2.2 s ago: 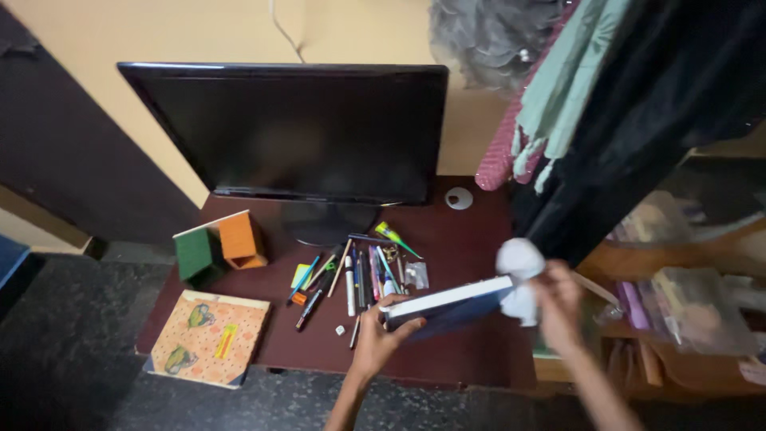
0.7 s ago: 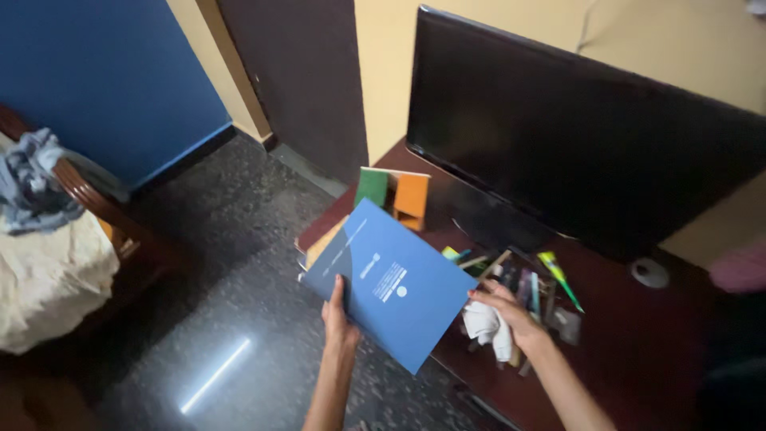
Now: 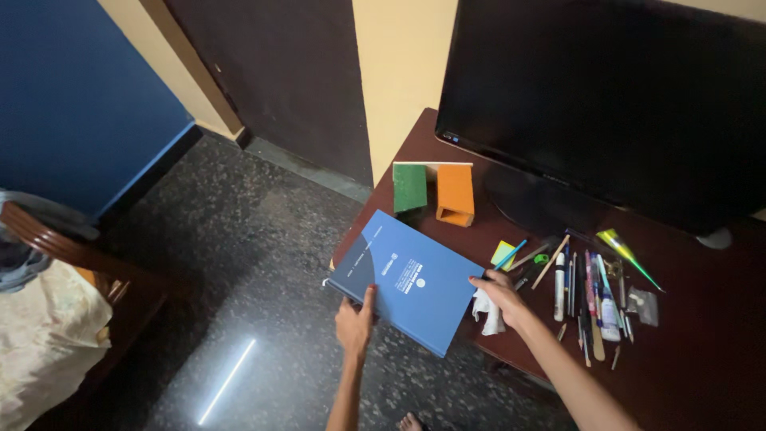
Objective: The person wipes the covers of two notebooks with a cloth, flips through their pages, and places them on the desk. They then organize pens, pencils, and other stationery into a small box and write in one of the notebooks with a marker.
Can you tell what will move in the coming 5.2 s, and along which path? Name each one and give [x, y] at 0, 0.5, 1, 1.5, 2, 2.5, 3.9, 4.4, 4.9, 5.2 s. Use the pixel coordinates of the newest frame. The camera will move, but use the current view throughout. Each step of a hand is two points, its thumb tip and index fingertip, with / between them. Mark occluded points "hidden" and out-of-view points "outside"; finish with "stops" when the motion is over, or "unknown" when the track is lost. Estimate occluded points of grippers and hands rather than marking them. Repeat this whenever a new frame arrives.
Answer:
white cloth: [487, 310] [468, 324] [480, 316] [701, 380] [732, 378] [701, 370] outside stops
green and orange pen holder: [433, 192] [433, 192] [433, 192] [433, 192] [433, 192] [433, 192] [452, 182] [617, 272] [764, 391] [752, 422]
left hand: [370, 287]/[359, 294] [357, 292]/[359, 300] [349, 288]/[360, 296] [459, 350]/[449, 362] [579, 347]/[569, 334] [438, 238]/[434, 234] [414, 164]/[406, 151] [620, 271]/[621, 200] outside/[743, 349] outside/[736, 405]
right hand: [471, 278]/[473, 280] [459, 289]/[458, 288] [466, 292]/[470, 272] [711, 370]/[705, 352] [721, 378]/[728, 358] [714, 376]/[709, 365] [501, 181]/[490, 174] [663, 269]/[648, 265] outside/[758, 345] [746, 366]/[716, 358]

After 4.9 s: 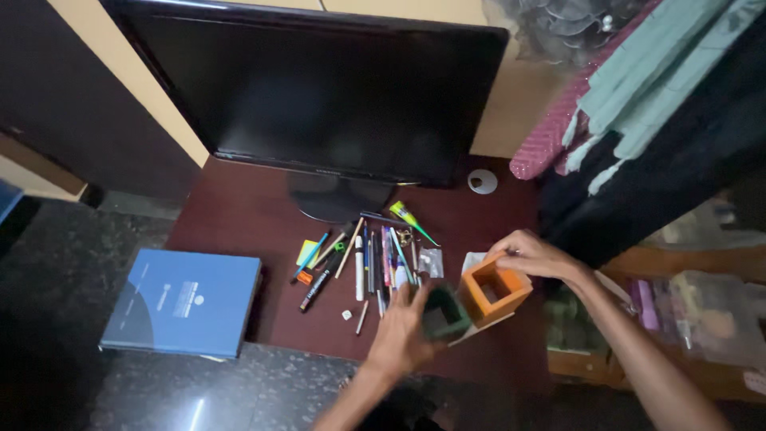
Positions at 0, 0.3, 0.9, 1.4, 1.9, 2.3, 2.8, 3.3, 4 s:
green and orange pen holder: [472, 304] [461, 334] [474, 294] [469, 294] stops
yellow sticky note pad: [308, 253] [308, 253] [308, 253] [308, 253] [308, 253] [308, 253] [319, 245] [308, 250] [289, 259]
left hand: [447, 346]/[432, 278] [464, 399]/[431, 328] [485, 354]/[455, 303] [486, 350]/[454, 307] [313, 263]/[308, 261] [305, 243]/[299, 236] [322, 253]/[306, 229] [303, 228]/[299, 222] [278, 251]/[279, 242]
right hand: [499, 263]/[487, 262] [473, 285]/[454, 285] [475, 250]/[461, 249] [469, 246]/[456, 246] [499, 251]/[490, 241] [517, 280]/[510, 272] [499, 278]/[492, 269] [509, 274]/[500, 265] [455, 251]/[448, 244]

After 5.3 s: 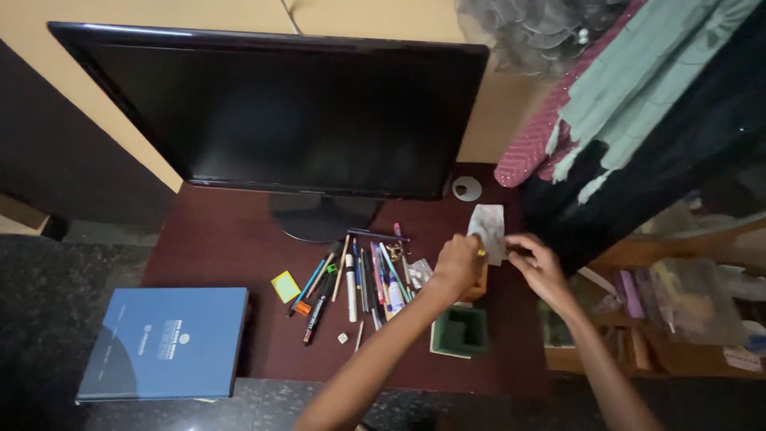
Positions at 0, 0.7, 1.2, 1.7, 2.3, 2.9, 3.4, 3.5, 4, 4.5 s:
yellow-green glue tube: [481, 253] [481, 262] [486, 264] [477, 264] [465, 271] [473, 264] stops
black-tipped wooden brush: [323, 271] [323, 271] [323, 271] [323, 271] [323, 271] [323, 271] [323, 271] [320, 269] [333, 252] [493, 259]
left hand: [484, 256]/[477, 247] [470, 272]/[470, 264] [465, 267]/[465, 264] [464, 264]/[467, 257] [360, 242]/[366, 244] [315, 261]/[315, 254] [310, 289]/[310, 286] [315, 286]/[312, 282] [314, 263]/[319, 266] [454, 272]/[452, 259]
right hand: [510, 256]/[504, 241] [497, 263]/[492, 253] [494, 260]/[487, 250] [482, 273]/[481, 256] [470, 273]/[463, 267] [429, 307]/[426, 301] [404, 310]/[398, 306] [410, 311]/[404, 304] [430, 277]/[429, 256] [496, 253]/[489, 244]

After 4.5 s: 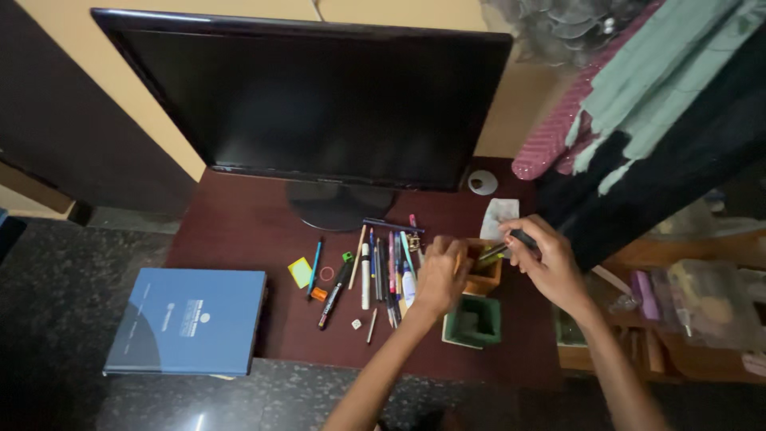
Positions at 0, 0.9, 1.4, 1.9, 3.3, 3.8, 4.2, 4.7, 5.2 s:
yellow sticky note pad: [300, 272] [300, 272] [300, 272] [302, 271] [480, 252] [489, 262] [487, 259] [485, 263] hidden
black-tipped wooden brush: [507, 243] [467, 261] stops
left hand: [467, 258]/[465, 246] [443, 269]/[443, 254] [309, 286]/[307, 278] [306, 287]/[296, 253] [439, 248]/[437, 233] [441, 261]/[441, 250] [432, 269]/[435, 254] [448, 276]/[442, 256] [469, 260]/[477, 245]
right hand: [510, 239]/[503, 230] [466, 273]/[463, 250] [435, 298]/[431, 296] [429, 297]/[444, 299] [491, 253]/[488, 249] [497, 259]/[494, 254] [498, 263]/[493, 255] [498, 265]/[495, 254] [484, 272]/[480, 263]

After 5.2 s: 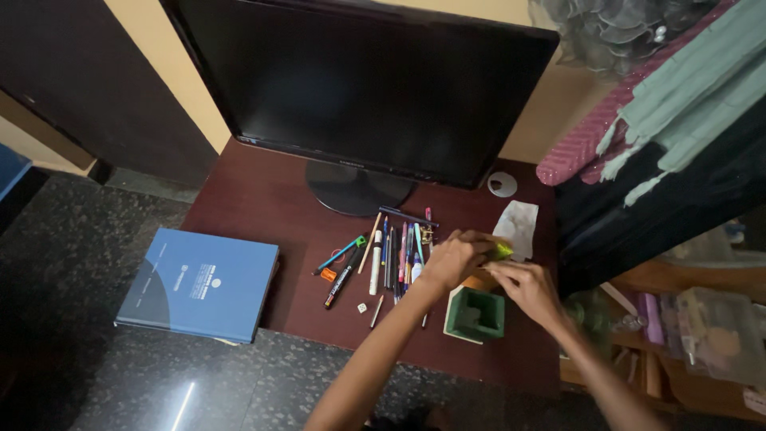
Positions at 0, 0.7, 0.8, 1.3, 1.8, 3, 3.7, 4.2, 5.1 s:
black marker: [339, 285] [339, 285] [339, 285] [339, 285] [349, 276] [359, 285] stops
small orange sharpener: [328, 274] [328, 274] [328, 274] [328, 274] [329, 276] [354, 275] stops
left hand: [483, 260]/[494, 247] [479, 262]/[496, 245] [480, 264]/[498, 246] [412, 272]/[425, 252] [338, 293]/[335, 274] [247, 282]/[239, 272] [161, 308]/[163, 313] [162, 309]/[174, 311] [194, 300]/[187, 311]
right hand: [496, 274]/[494, 265] [500, 295]/[491, 279] [500, 296]/[487, 278] [577, 264]/[569, 254] [409, 296]/[422, 305] [365, 310]/[366, 310] [298, 265]/[281, 256] [284, 268]/[280, 248] [276, 286]/[291, 267]

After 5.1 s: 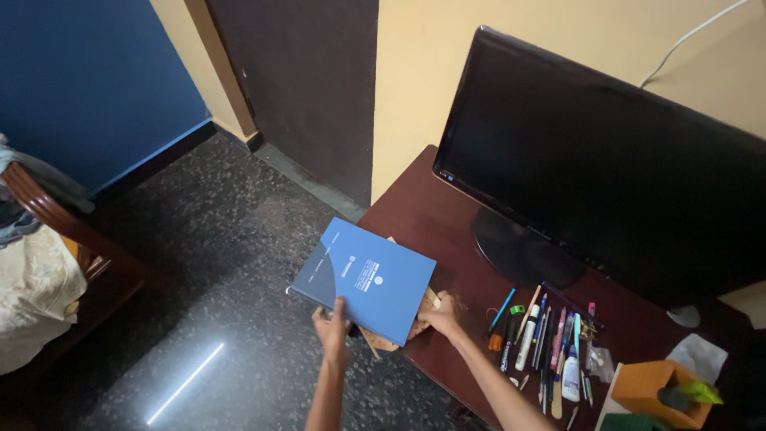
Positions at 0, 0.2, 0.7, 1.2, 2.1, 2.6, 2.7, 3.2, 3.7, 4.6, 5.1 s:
blue hardcover notebook: [363, 279] [358, 278] [365, 280] [360, 278] [363, 288] [366, 279] [368, 279] [453, 327] stops
orange patterned notebook: [413, 321] [410, 317] [413, 324] [406, 335] [411, 336] [501, 343] [497, 324] [427, 288] [388, 262] [402, 288] [436, 293]
left hand: [341, 298]/[324, 304] [350, 303]/[337, 307] [347, 301]/[341, 304] [331, 308]/[327, 307] [338, 288]/[336, 295] [346, 285]/[336, 296] [349, 288]/[336, 297] [339, 290]/[351, 289] [390, 276]/[376, 249] [379, 267]/[372, 263] [406, 265]/[396, 267]
right hand: [418, 317]/[433, 304] [416, 319]/[436, 306] [420, 325]/[442, 307] [411, 339]/[421, 325] [435, 331]/[438, 335] [552, 362]/[555, 355] [549, 344]/[555, 336] [479, 312]/[477, 307] [395, 307]/[397, 278] [416, 297]/[435, 273] [470, 282]/[460, 286]

